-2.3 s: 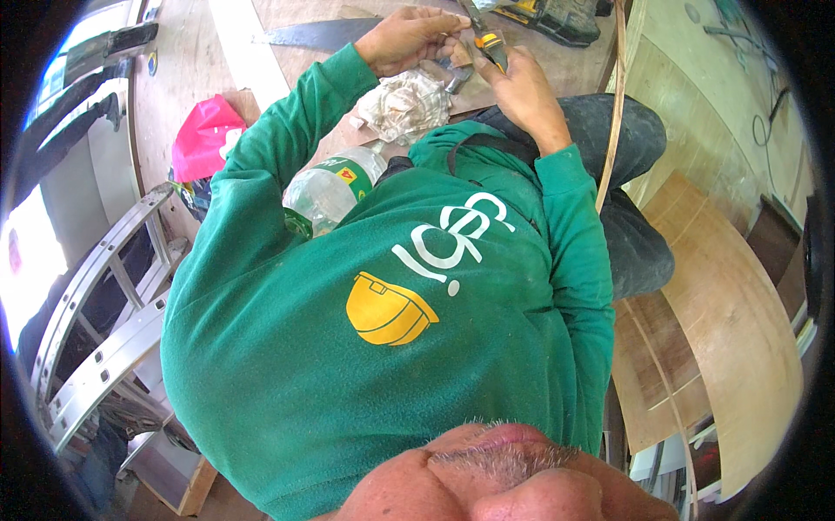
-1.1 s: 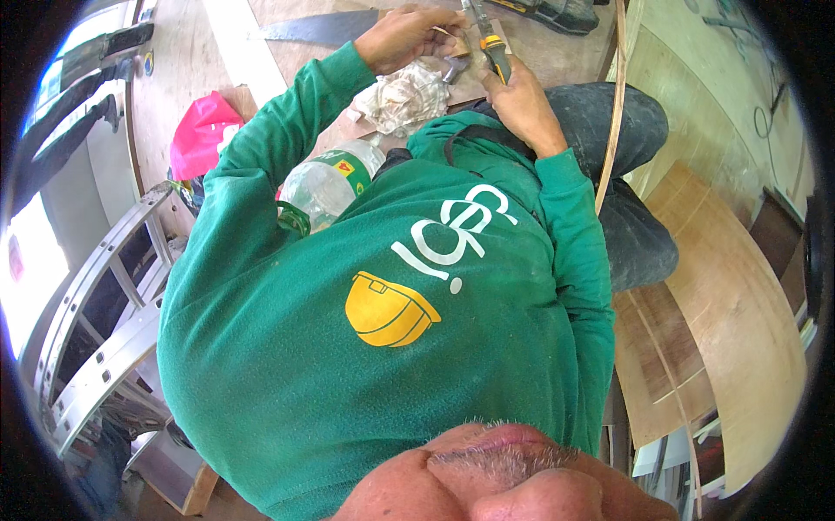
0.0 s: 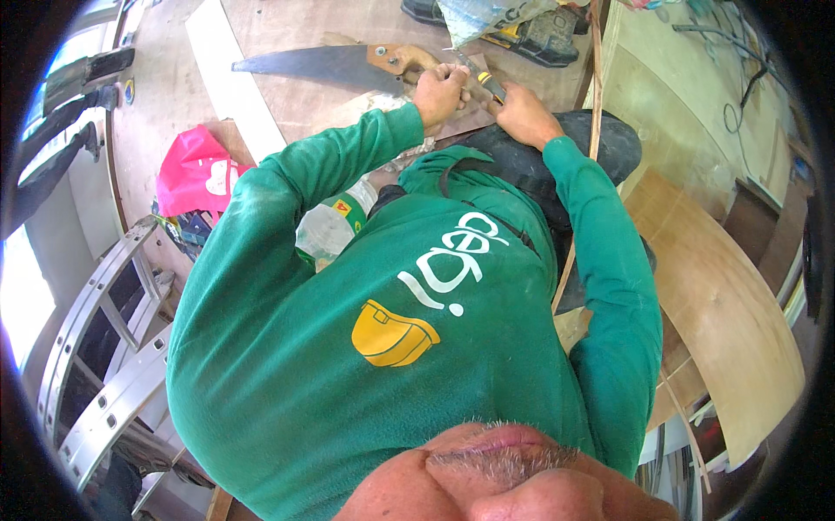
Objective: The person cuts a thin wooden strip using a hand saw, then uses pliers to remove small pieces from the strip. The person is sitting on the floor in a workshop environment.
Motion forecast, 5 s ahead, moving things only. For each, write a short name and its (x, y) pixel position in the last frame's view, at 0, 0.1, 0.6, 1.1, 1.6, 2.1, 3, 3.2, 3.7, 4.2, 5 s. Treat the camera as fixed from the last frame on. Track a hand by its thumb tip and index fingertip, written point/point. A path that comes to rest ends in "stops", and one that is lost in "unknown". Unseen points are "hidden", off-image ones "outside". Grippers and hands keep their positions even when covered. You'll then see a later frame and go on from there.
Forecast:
yellow-handled pliers: (485, 79) (484, 78) (458, 83) (454, 84) (454, 77) (465, 80) (459, 79) (456, 81) (468, 75) (491, 78) (545, 115)
left hand: (466, 70)/(469, 78) (464, 70)/(468, 78) (439, 73)/(440, 80) (440, 71)/(441, 79) (443, 64)/(444, 76) (448, 67)/(449, 74) (445, 69)/(448, 81) (439, 71)/(443, 81) (454, 61)/(454, 74) (464, 53)/(465, 62) (517, 66)/(520, 79)
right hand: (486, 104)/(499, 97) (485, 101)/(496, 95) (469, 109)/(468, 89) (468, 112)/(466, 99) (466, 102)/(466, 91) (463, 101)/(474, 87) (463, 105)/(474, 105) (461, 105)/(471, 106) (462, 92)/(478, 77) (483, 106)/(487, 81) (531, 148)/(537, 108)

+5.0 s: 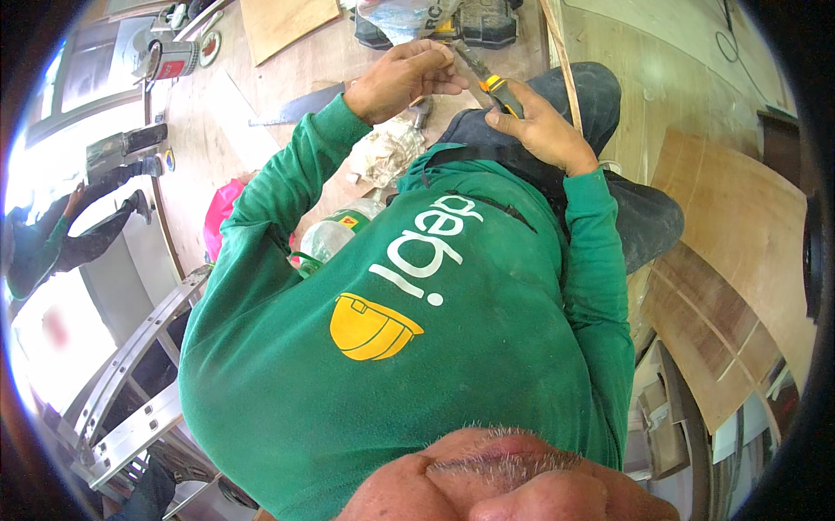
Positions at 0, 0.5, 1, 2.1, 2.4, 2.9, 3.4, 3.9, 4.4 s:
yellow-handled pliers: (492, 85) (497, 98) (508, 92) (426, 68) (429, 70) (455, 78) (490, 91) stops
pink woven tool sack: (404, 16) (404, 16) (404, 16) (404, 16) (404, 16) (404, 16) outside outside outside
small metal nail: (455, 65) (464, 76) (470, 88) hidden hidden hidden hidden hidden hidden
left hand: (442, 50)/(455, 62) (451, 62)/(460, 71) (474, 56)/(477, 67) (378, 65)/(380, 63) (380, 82)/(381, 71) (366, 100)/(366, 93) outside outside outside
right hand: (486, 118)/(487, 83) (490, 131)/(491, 107) (498, 119)/(502, 97) (448, 85)/(447, 71) (449, 84)/(447, 72) (474, 97)/(470, 71) (489, 112)/(498, 81) stops

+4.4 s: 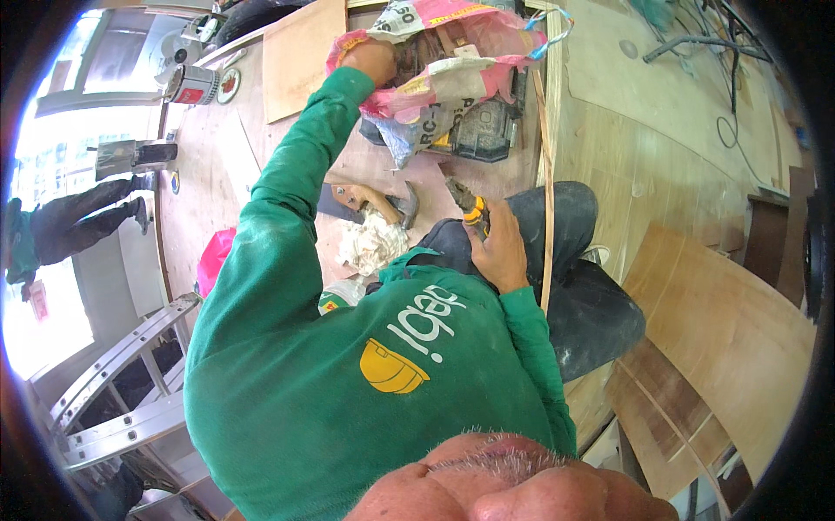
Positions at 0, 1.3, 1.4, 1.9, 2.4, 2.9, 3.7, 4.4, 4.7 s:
yellow-handled pliers: (474, 208) (465, 208) (462, 207) (463, 209) (435, 221) (464, 198) (491, 207) (494, 229) (500, 230)
pink woven tool sack: (437, 68) (436, 65) (434, 66) (435, 65) (423, 57) (438, 60) (381, 224) stops
left hand: (388, 63)/(381, 60) (392, 65)/(386, 68) (392, 69)/(386, 69) (395, 68)/(386, 65) (388, 59)/(379, 58) (399, 49)/(396, 49) (406, 174)/(410, 165) (470, 213)/(479, 198) (480, 211)/(485, 192)
right hand: (468, 226)/(482, 200) (462, 226)/(476, 201) (461, 226)/(474, 201) (462, 228)/(476, 203) (442, 243)/(454, 218) (460, 223)/(477, 202) (484, 220)/(470, 212) (477, 253)/(473, 239) (482, 255)/(490, 237)

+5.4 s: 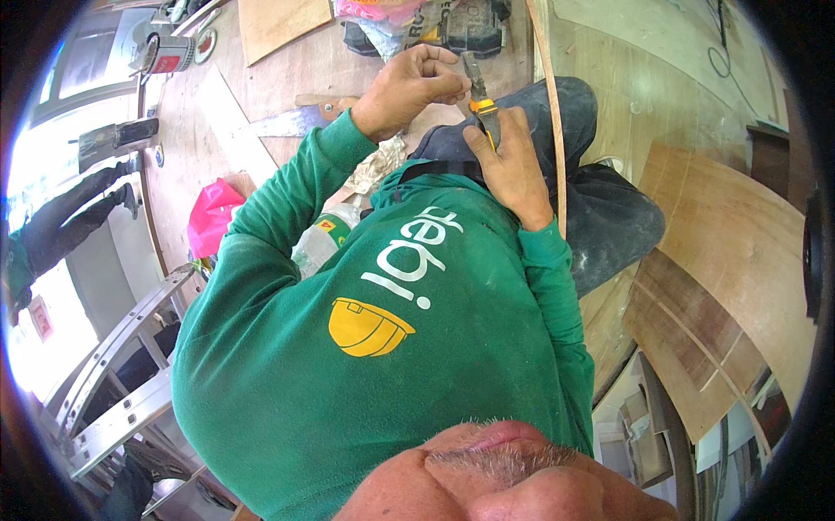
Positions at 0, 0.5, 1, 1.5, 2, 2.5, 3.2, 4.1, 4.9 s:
yellow-handled pliers: (481, 106) (476, 107) (472, 109) (468, 110) (473, 106) (508, 153) (476, 144) (485, 147) (490, 146)
small metal nail: (455, 72) (453, 102) (455, 105) (449, 97) (452, 102) (449, 111) (445, 120) (458, 109) (459, 93)
left hand: (462, 81)/(457, 65) (449, 83)/(453, 91) (452, 87)/(453, 96) (447, 87)/(452, 96) (449, 86)/(455, 95) (491, 135)/(491, 139) (434, 141)/(438, 148) (396, 88)/(397, 85) (518, 40)/(524, 32)
right hand: (466, 132)/(486, 118) (461, 132)/(483, 116) (459, 137)/(478, 102) (453, 137)/(473, 118) (458, 132)/(476, 120) (495, 169)/(501, 173) (489, 166)/(506, 169) (488, 167)/(501, 167) (490, 165)/(501, 162)

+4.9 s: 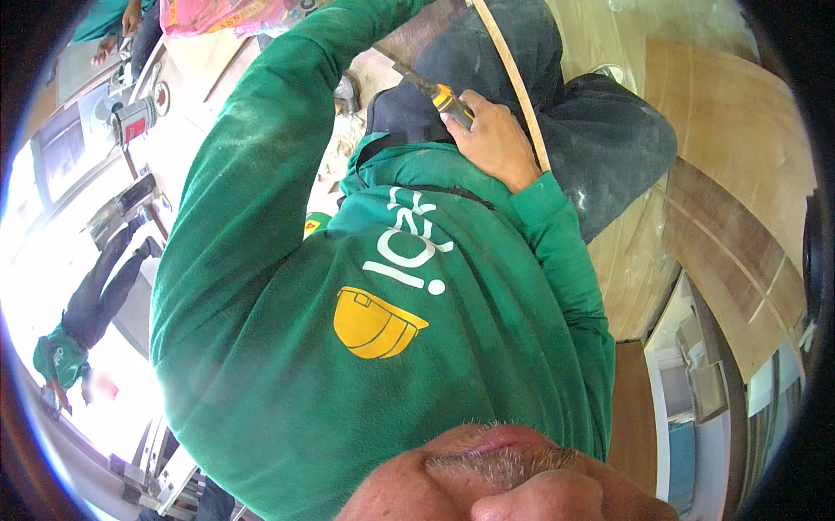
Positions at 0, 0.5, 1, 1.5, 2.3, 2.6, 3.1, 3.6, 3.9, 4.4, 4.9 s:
yellow-handled pliers: (442, 98) (443, 95) (449, 97) (455, 98) (457, 97) (460, 98) (462, 95) (467, 98) (472, 94) stops
pink woven tool sack: (228, 16) (228, 16) (228, 16) (228, 16) (228, 16) (228, 16) (228, 16) (228, 16) outside outside outside
left hand: outside outside (314, 71)/(308, 69) (397, 47)/(409, 33) (439, 6)/(442, 6) outside outside outside outside (276, 8)/(271, 9) outside
right hand: (447, 120)/(462, 111) (446, 115)/(458, 107) (447, 117)/(461, 109) (451, 118)/(464, 110) (455, 116)/(467, 110) (454, 116)/(465, 111) (455, 113)/(469, 112) (456, 113)/(468, 111) (464, 108)/(477, 110) stops

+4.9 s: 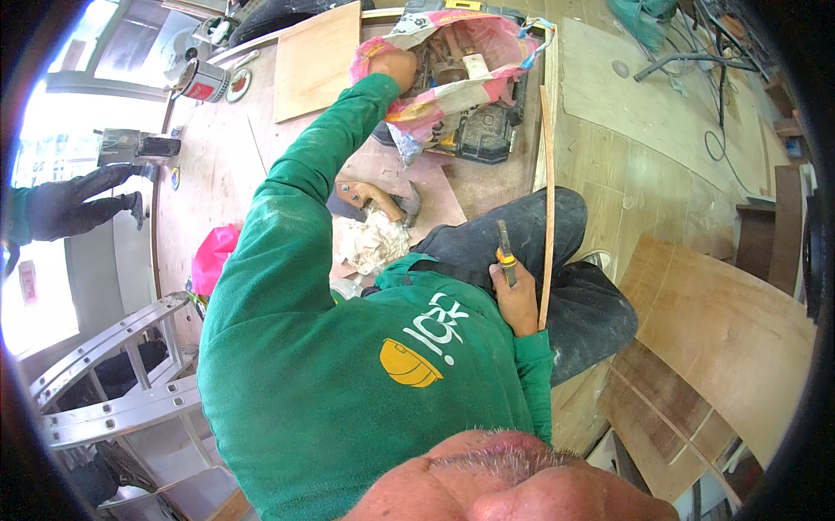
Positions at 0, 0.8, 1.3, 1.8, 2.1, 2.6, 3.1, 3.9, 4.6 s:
yellow-handled pliers: (506, 258) (505, 256) (506, 254) (508, 254) (507, 253) (527, 237) (536, 226) (534, 236) (529, 232)
pink woven tool sack: (450, 72) (459, 72) (446, 100) stops
left hand: (407, 71)/(400, 71) (411, 55)/(399, 56) (418, 58)/(420, 48) (411, 55)/(417, 48) (412, 56)/(415, 50) (491, 137)/(501, 125) (525, 197)/(524, 170) (525, 212)/(523, 183) (524, 216)/(520, 186)
right hand: (495, 268)/(498, 260) (494, 267)/(498, 262) (495, 266)/(497, 261) (495, 266)/(498, 260) (495, 265)/(498, 258) (506, 244)/(500, 254) (513, 236)/(526, 226) (514, 249)/(514, 247) (512, 243)/(521, 248)

